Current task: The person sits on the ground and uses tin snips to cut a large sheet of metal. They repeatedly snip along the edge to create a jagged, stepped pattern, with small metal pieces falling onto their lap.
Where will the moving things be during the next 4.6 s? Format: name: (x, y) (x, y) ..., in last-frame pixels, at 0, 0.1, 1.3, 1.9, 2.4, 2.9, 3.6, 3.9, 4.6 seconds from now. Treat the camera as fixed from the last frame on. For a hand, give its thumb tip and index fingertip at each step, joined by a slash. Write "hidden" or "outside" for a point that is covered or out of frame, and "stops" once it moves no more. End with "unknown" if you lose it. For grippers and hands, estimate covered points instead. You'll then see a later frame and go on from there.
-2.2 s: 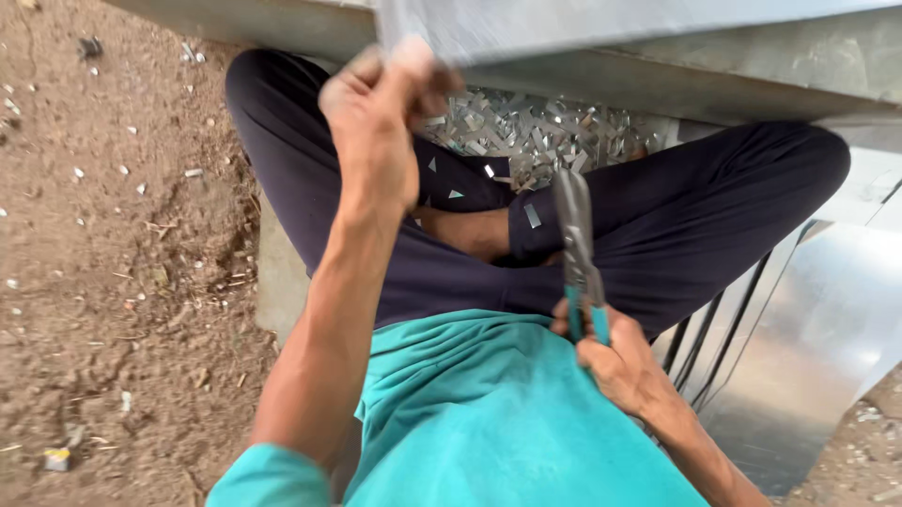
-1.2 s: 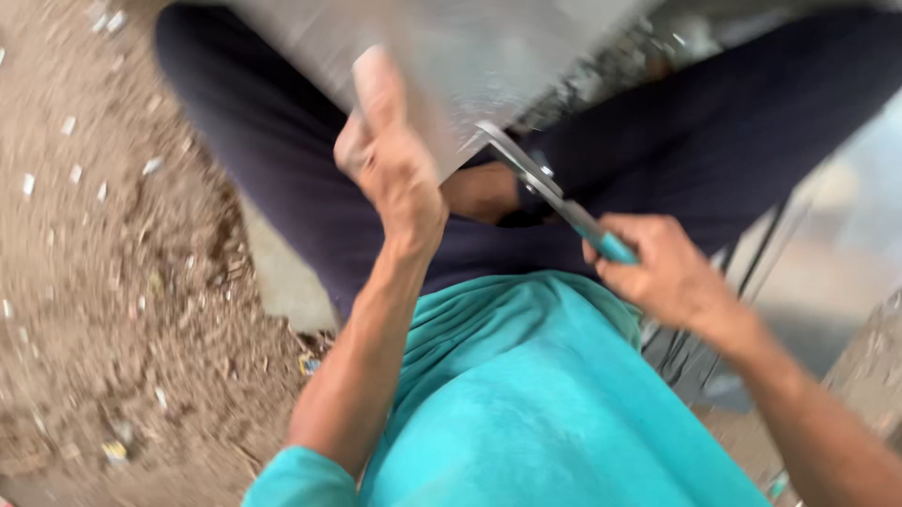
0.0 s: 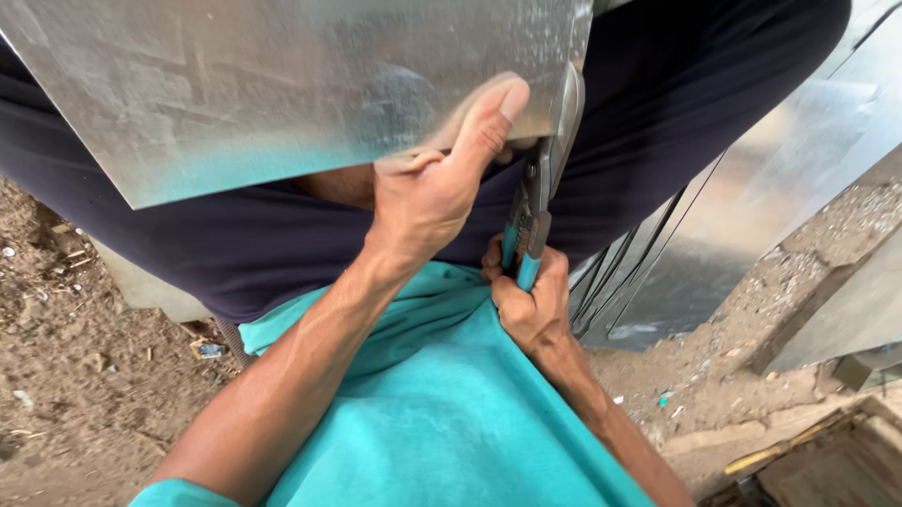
tin snips with teal handles: (544, 190) (544, 192) (447, 166) (441, 144) (501, 176) (519, 199) (570, 247) (562, 246) (561, 230)
galvanized metal sheet: (310, 77) (318, 78) outside outside (470, 14) (437, 9) outside outside (402, 37)
left hand: (501, 124)/(505, 89) (506, 126)/(512, 92) (223, 148)/(149, 62) (235, 155)/(172, 88) (398, 125)/(385, 88) (393, 130)/(368, 70) (417, 121)/(402, 106) (388, 125)/(404, 89) (542, 146)/(561, 142)
right hand: (502, 280)/(488, 258) (499, 290)/(484, 256) (514, 280)/(464, 228) (499, 234)/(492, 227) (522, 293)/(493, 232) (544, 287)/(530, 275) (568, 324)/(552, 317) (561, 323)/(547, 309) (542, 328)/(522, 284)

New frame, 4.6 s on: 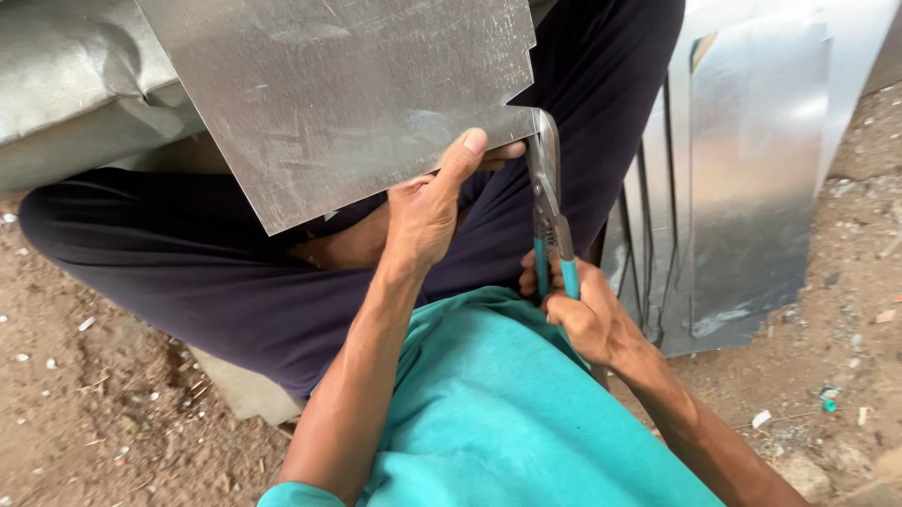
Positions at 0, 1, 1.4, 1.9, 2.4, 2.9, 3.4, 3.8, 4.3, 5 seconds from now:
tin snips with teal handles: (550, 208) (546, 187) (436, 243) (449, 225) (483, 194) (502, 205) (510, 193) (493, 202) (415, 231) (471, 217)
galvanized metal sheet: (359, 92) (378, 78) (436, 66) (457, 30) (733, 31) (754, 143) stops
galvanized metal sheet: hidden hidden hidden hidden outside outside outside outside (201, 140) (187, 193)
left hand: (478, 138)/(500, 128) (443, 113)/(441, 110) (309, 213)/(298, 190) (333, 214)/(301, 180) (720, 244)/(675, 193) (479, 134)/(482, 119) outside (111, 212)/(79, 198) (264, 229)/(247, 187) (257, 180)/(315, 236)
right hand: (558, 307)/(531, 271) (553, 283)/(536, 273) (502, 320)/(480, 295) (520, 275)/(517, 276) (520, 279)/(518, 275) (527, 281)/(512, 270) (539, 270)/(524, 269) (527, 303)/(512, 288) (475, 318)/(444, 297) (517, 293)/(495, 273)

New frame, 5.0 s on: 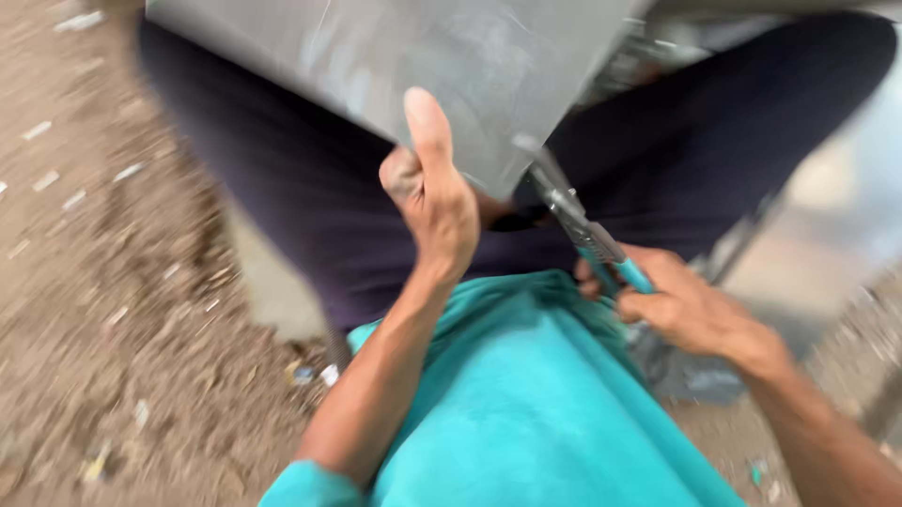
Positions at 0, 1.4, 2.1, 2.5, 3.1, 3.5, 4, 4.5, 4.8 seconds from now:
tin snips with teal handles: (578, 221) (602, 211) (601, 212) (615, 205) (551, 234) (462, 201) (562, 211) (544, 264) (503, 214)
galvanized metal sheet: (416, 70) (412, 50) (545, 46) (540, 63) (363, 116) (309, 109) (428, 56) (500, 2) (626, 39)
left hand: (431, 91)/(441, 174) (571, 105)/(549, 102) (603, 133)/(598, 112) (621, 132)/(617, 113) (367, 153)/(336, 110) (344, 179)/(283, 101) (477, 171)/(475, 116) (308, 51)/(302, 25) (446, 154)/(438, 127)
right hand: (601, 309)/(573, 282) (633, 276)/(637, 261) (567, 313)/(546, 280) (583, 301)/(566, 291) (602, 335)/(545, 271) (526, 300)/(487, 252) (577, 288)/(572, 280) (570, 332)/(553, 309) (531, 308)/(522, 282)

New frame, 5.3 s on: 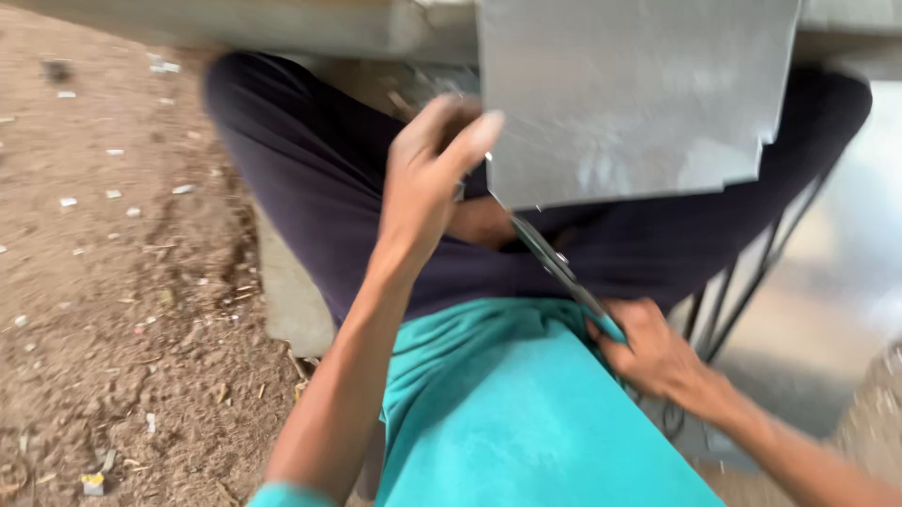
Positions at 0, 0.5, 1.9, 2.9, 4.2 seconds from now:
tin snips with teal handles: (561, 272) (610, 309) (592, 207) (628, 273) (655, 239)
galvanized metal sheet: (631, 96) outside (615, 72) (623, 99) (503, 73)
left hand: (503, 114)/(495, 129) (611, 198)/(634, 170) (452, 197)/(414, 194) (530, 174)/(537, 167) (667, 132)/(659, 117)
right hand: (607, 332)/(610, 337) (611, 374)/(607, 370) (661, 259)/(674, 265) (650, 352)/(622, 326) (626, 332)/(603, 301)

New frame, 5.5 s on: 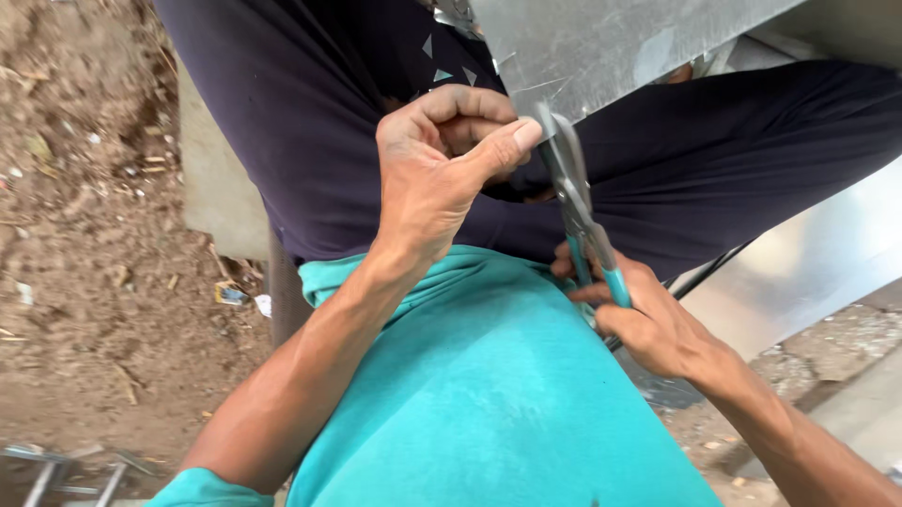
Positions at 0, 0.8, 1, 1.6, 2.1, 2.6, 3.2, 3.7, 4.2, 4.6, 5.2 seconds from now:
tin snips with teal handles: (578, 208) (583, 192) (588, 185) (632, 264) (695, 232) (690, 227) (658, 220) (626, 242) (608, 261) (613, 231) (594, 221)
galvanized metal sheet: (620, 42) (643, 38) (633, 32) (565, 41) outside outside outside outside (509, 55) (533, 45) (532, 45)
left hand: (523, 136)/(512, 124) (516, 147)/(504, 143) (530, 134)/(515, 132) (515, 93)/(509, 100) (742, 174)/(730, 159) (743, 181)/(727, 162) (711, 151)/(697, 133) (718, 146)/(695, 122) (516, 163)/(506, 158) (512, 175)/(500, 115) (513, 163)/(467, 121)
right hand: (606, 320)/(564, 248) (610, 292)/(588, 271) (608, 273)/(598, 269) (614, 341)/(597, 336) (630, 319)/(612, 264) (628, 307)/(606, 286) (621, 321)/(600, 266) (595, 326)/(577, 298) (628, 351)/(601, 302) (653, 311)/(617, 270) (627, 285)/(637, 293)

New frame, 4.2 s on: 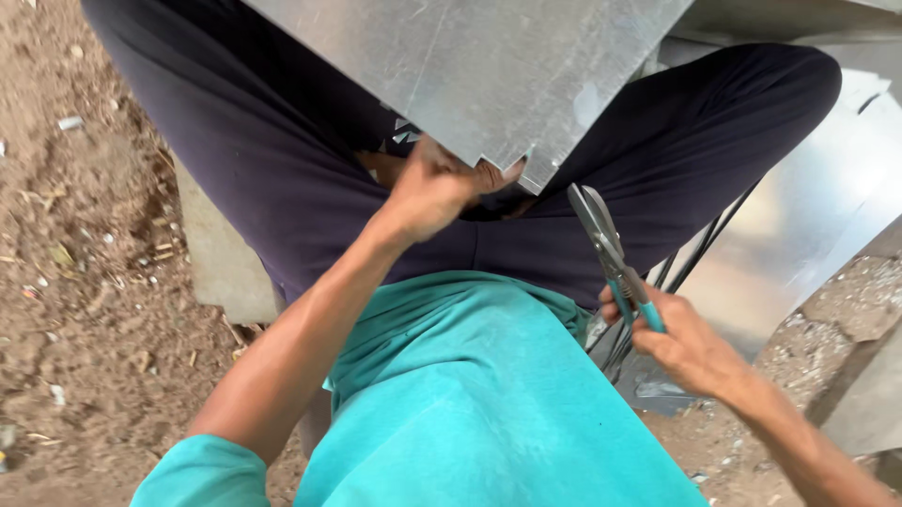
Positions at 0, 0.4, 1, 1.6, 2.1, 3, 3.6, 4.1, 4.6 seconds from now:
tin snips with teal handles: (612, 256) (611, 229) (592, 220) (592, 308) (569, 301) (576, 257) (626, 227) (540, 219) (575, 206)
galvanized metal sheet: (486, 70) (507, 63) (506, 62) outside (732, 56) (829, 289) stops
left hand: (506, 176)/(496, 172) (501, 192)/(481, 138) (500, 182)/(451, 145) (752, 295)/(742, 234) (784, 2)/outside unknown
right hand: (642, 345)/(610, 297) (660, 304)/(620, 266) (632, 280)/(644, 286) (595, 341)/(590, 333) (572, 335)/(566, 321) (589, 327)/(585, 310) (613, 308)/(595, 286) (563, 310)/(542, 286) (575, 298)/(551, 276)

